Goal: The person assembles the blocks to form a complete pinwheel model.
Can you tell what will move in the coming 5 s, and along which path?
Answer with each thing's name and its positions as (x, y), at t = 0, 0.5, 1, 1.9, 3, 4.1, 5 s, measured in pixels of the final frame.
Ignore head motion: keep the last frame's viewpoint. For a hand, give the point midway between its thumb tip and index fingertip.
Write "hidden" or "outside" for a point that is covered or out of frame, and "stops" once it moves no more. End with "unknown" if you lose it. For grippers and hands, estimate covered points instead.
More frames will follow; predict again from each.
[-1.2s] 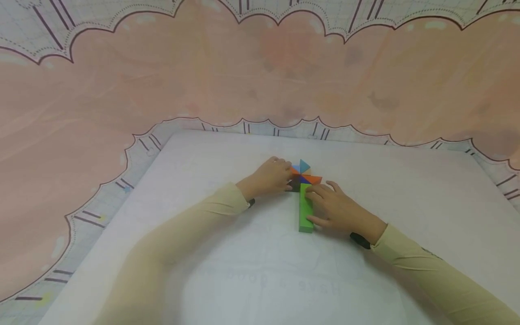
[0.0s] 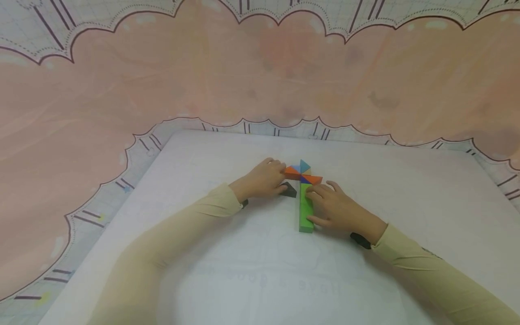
small dark blue triangular block: hidden hidden hidden hidden (270, 176) (285, 181) (293, 177)
left hand: (278, 185) (279, 192) (285, 191) (287, 184) (269, 177) (275, 181) (280, 183)

